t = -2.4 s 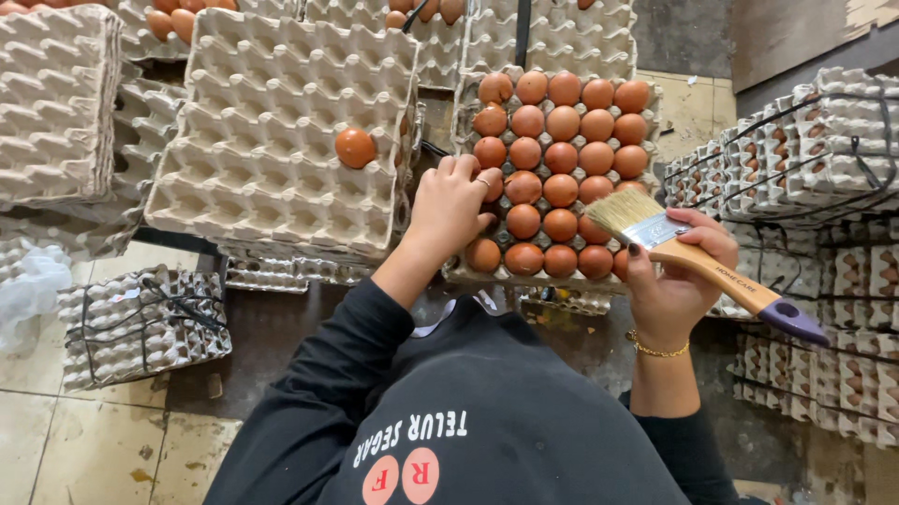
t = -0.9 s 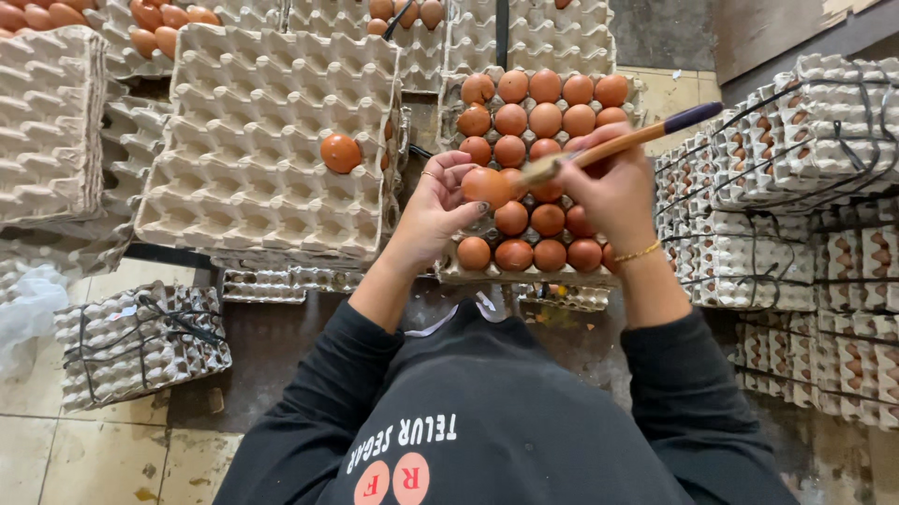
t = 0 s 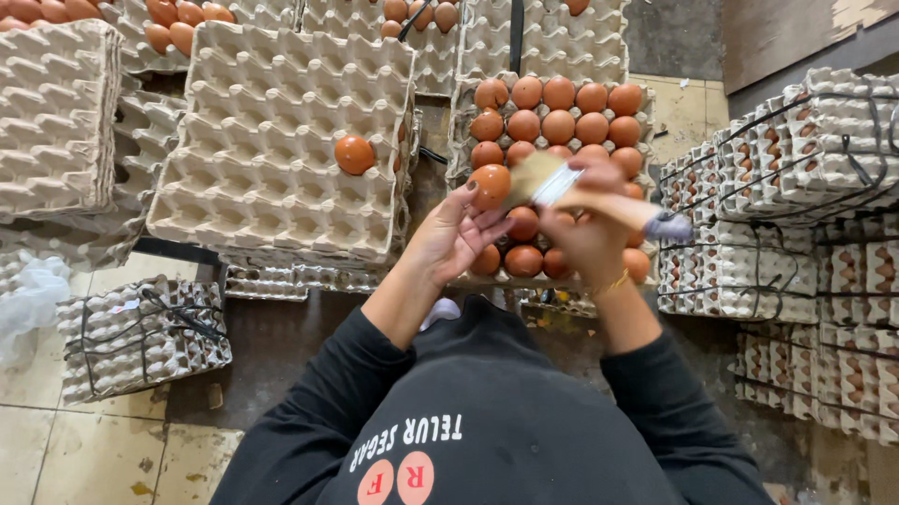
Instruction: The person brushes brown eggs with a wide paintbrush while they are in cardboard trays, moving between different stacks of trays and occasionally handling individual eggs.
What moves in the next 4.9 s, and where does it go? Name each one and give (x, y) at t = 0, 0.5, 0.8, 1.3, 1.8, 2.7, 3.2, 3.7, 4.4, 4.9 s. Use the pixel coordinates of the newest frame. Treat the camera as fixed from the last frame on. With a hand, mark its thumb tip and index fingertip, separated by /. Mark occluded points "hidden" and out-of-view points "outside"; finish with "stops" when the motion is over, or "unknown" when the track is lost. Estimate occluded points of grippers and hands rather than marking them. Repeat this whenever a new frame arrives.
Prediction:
wide paintbrush with purple-tipped wooden handle: (597, 201) (605, 160) (580, 172) (584, 146) (639, 158) (612, 147) (643, 185) (706, 222) (693, 225) (692, 229)
brown egg: (489, 185) (480, 199) (478, 202) (487, 205) (469, 190) (470, 197) (359, 107) (362, 117) stops
left hand: (477, 195)/(490, 188) (500, 226)/(488, 176) (489, 235)/(475, 165) (485, 236)/(480, 166) (455, 190)/(476, 192) (458, 193)/(468, 198) (364, 130)/(359, 107) (505, 267)/(466, 236) (496, 283)/(488, 248) (487, 291)/(488, 256)
right hand: (541, 198)/(573, 183) (546, 184)/(575, 172) (519, 204)/(556, 177) (523, 175)/(559, 156) (579, 164)/(621, 158) (558, 160)/(589, 151) (590, 191)/(622, 184) (647, 216)/(681, 214) (629, 223)/(668, 218) (633, 227)/(670, 224)

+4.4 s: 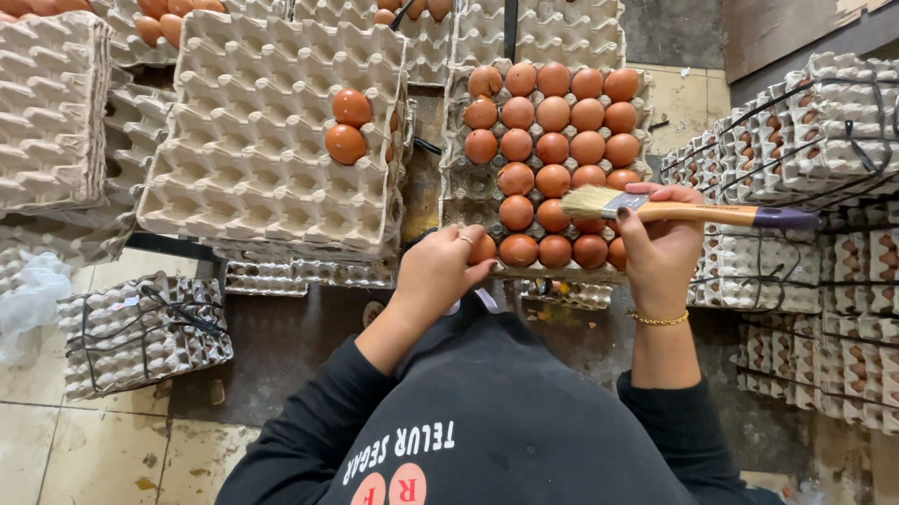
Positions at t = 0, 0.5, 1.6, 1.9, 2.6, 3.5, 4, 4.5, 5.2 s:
wide paintbrush with purple-tipped wooden handle: (685, 212) (685, 216) (609, 159) (589, 154) (621, 175) (605, 149) (593, 143) (702, 188) (737, 236)
brown egg: (480, 248) (478, 251) (491, 206) (491, 209) (492, 175) (489, 189) (460, 166) (359, 77) (352, 71)
left hand: (490, 275)/(481, 239) (481, 283)/(481, 247) (499, 238)/(493, 193) (501, 241)/(490, 195) (477, 172)/(494, 178) (503, 221)/(505, 161) (477, 201)/(463, 153) (347, 100)/(356, 99) (528, 231)/(503, 200)
right hand: (621, 210)/(660, 205) (625, 215)/(662, 211) (570, 167)/(590, 167) (557, 164)/(570, 163) (559, 177)/(607, 172) (549, 175)/(584, 158) (545, 165)/(567, 154) (640, 192)/(668, 190) (676, 230)/(705, 233)

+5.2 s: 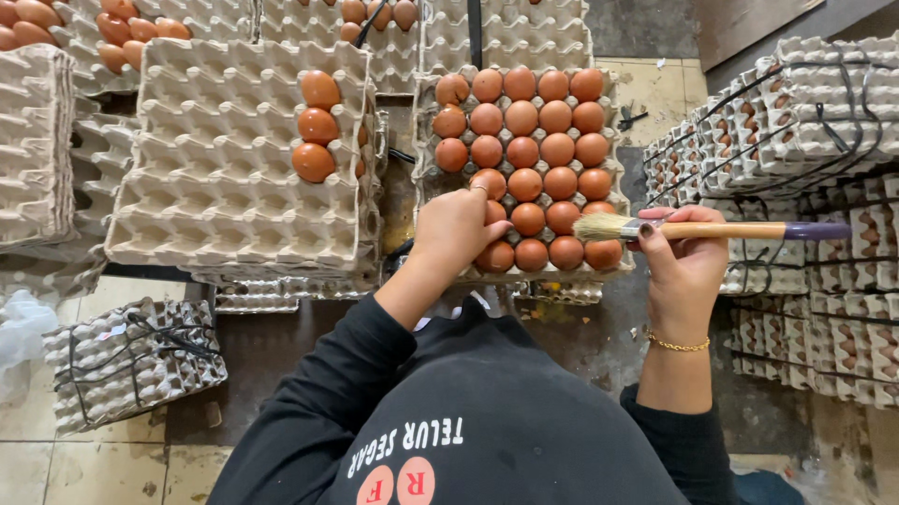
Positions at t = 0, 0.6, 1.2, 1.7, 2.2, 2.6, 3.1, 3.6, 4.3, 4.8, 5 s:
wide paintbrush with purple-tipped wooden handle: (707, 230) (583, 195) (570, 194) (571, 211) (579, 153) (618, 164) (692, 206) (710, 234) (692, 220) (599, 174) (591, 155)
brown egg: (492, 215) (472, 207) (454, 194) (457, 197) (459, 221) (375, 201) (342, 200) (313, 199) stops
brown egg: (494, 257) (494, 257) (494, 257) (494, 257) (494, 257) (494, 257) (494, 257) (496, 250) (469, 236) (458, 213) (452, 210)
left hand: (506, 236)/(479, 207) (492, 237)/(491, 185) (456, 215)/(470, 190) (438, 203)/(471, 197) (462, 244)/(452, 180) (390, 227)/(369, 174) (359, 214)/(362, 182) (500, 278)/(499, 238) (480, 261)/(471, 218) (444, 225)/(455, 192) (430, 218)/(454, 208)
right hand: (647, 227)/(677, 229) (511, 225)/(552, 202) (504, 219)/(548, 195) (515, 215)/(555, 210) (523, 177)/(550, 163) (556, 180)/(588, 169) (624, 208)/(657, 207) (644, 232)/(678, 229) (627, 219)/(661, 215) (529, 198)/(564, 178) (533, 179)/(566, 158)

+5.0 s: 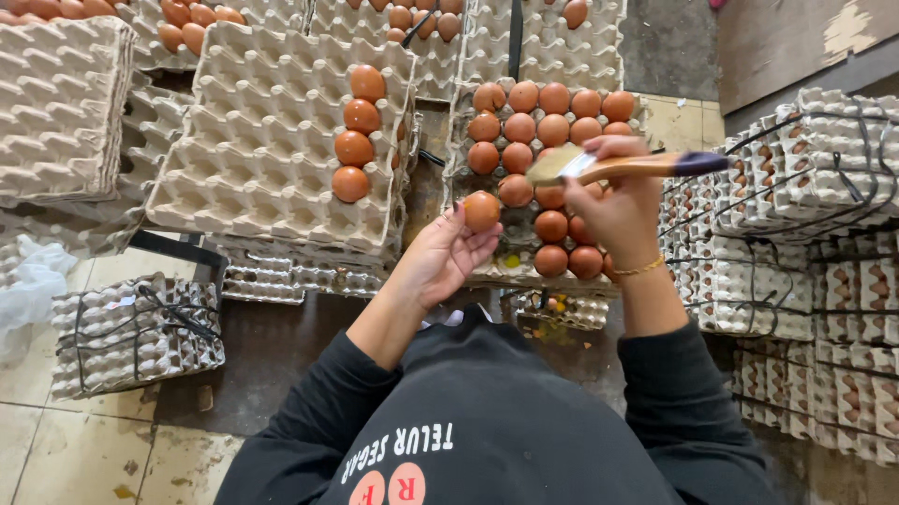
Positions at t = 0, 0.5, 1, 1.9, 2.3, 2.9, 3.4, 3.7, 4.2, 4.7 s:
wide paintbrush with purple-tipped wooden handle: (625, 167) (580, 223) (629, 153) (642, 213) (660, 229) (742, 250) (777, 269) (646, 226) (653, 247) (572, 234)
brown egg: (480, 210) (483, 212) (495, 218) (346, 223) stops
left hand: (460, 215)/(483, 209) (467, 213)/(499, 222) (499, 247)/(493, 185) (346, 231)/(348, 224) (319, 243)/(289, 201) (351, 227)/(337, 216) (556, 294)/(550, 260) (523, 245)/(519, 221) (340, 192)/(327, 186) (247, 203)/(223, 196)
right hand: (566, 185)/(601, 167) (518, 248)/(558, 225) (563, 173)/(589, 164) (583, 219)/(613, 212) (604, 229)/(635, 228) (683, 241)/(722, 244) (709, 259)/(745, 260) (601, 243)/(630, 235) (629, 257)/(639, 251) (547, 246)/(576, 245)

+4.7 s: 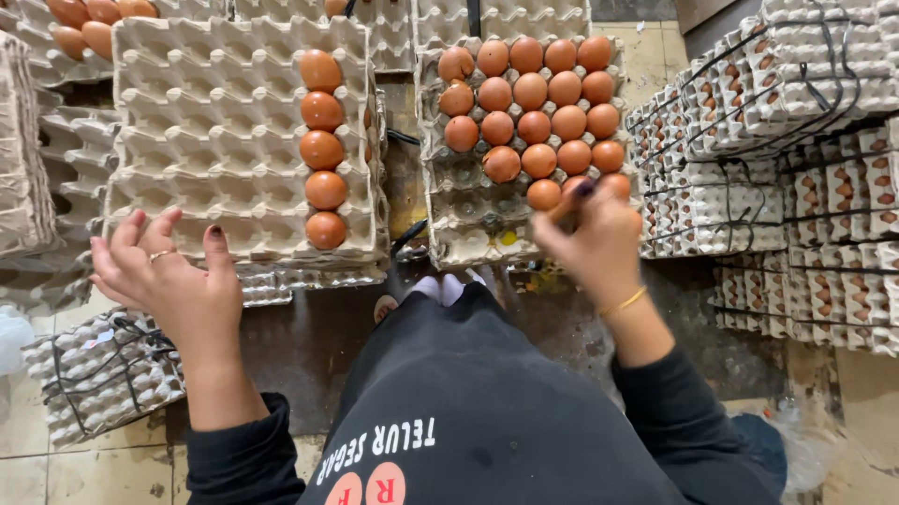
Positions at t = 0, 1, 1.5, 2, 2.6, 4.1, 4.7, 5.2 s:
wide paintbrush with purple-tipped wooden handle: (566, 206) (572, 178) (687, 158) (757, 162) (757, 197) (658, 112) (658, 91) (680, 63)
left hand: (210, 235)/(180, 230) (210, 246)/(172, 215) (211, 245)/(178, 216) (195, 250)/(161, 212) (267, 254)/(241, 208) (193, 223)/(177, 208) (202, 223)/(185, 209) (204, 225)/(190, 210)
right hand: (542, 223)/(571, 218) (550, 196)/(571, 205) (626, 179)/(647, 173) (688, 158)/(729, 163) (692, 201)/(713, 201) (616, 138)/(632, 141) (612, 123)/(633, 116) (638, 82)/(659, 86)

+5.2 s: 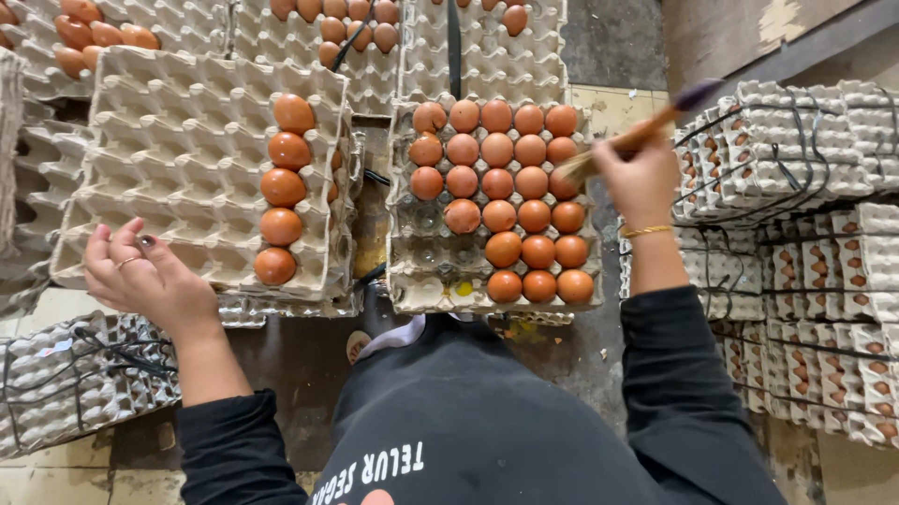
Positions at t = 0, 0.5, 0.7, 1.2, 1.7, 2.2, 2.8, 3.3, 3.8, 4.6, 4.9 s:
wide paintbrush with purple-tipped wooden handle: (635, 136) (556, 131) (592, 132) (542, 122) (494, 114) (528, 135) (453, 118) (515, 128) (632, 173) (676, 199) (600, 172)
brown egg: (427, 182) (427, 182) (427, 182) (427, 182) (427, 182) (427, 182) (427, 182) (427, 182) (427, 182) (461, 200) (465, 212)
left hand: (152, 247)/(143, 232) (154, 250)/(147, 234) (155, 250)/(147, 233) (150, 247)/(146, 231) (156, 246)/(154, 232) (162, 242)/(158, 233) (174, 246)/(161, 236) (181, 247)/(167, 237) (394, 206)/(386, 170) (456, 222)/(453, 181) (465, 233)/(459, 192)
right hand: (597, 150)/(616, 155) (524, 160)/(545, 137) (543, 163)/(561, 153) (508, 145)/(533, 138) (462, 132)/(489, 125) (491, 158)/(518, 147) (424, 149)/(448, 136) (473, 148)/(500, 145) (589, 186)/(612, 189) (619, 198)/(643, 207) (550, 193)/(563, 187)

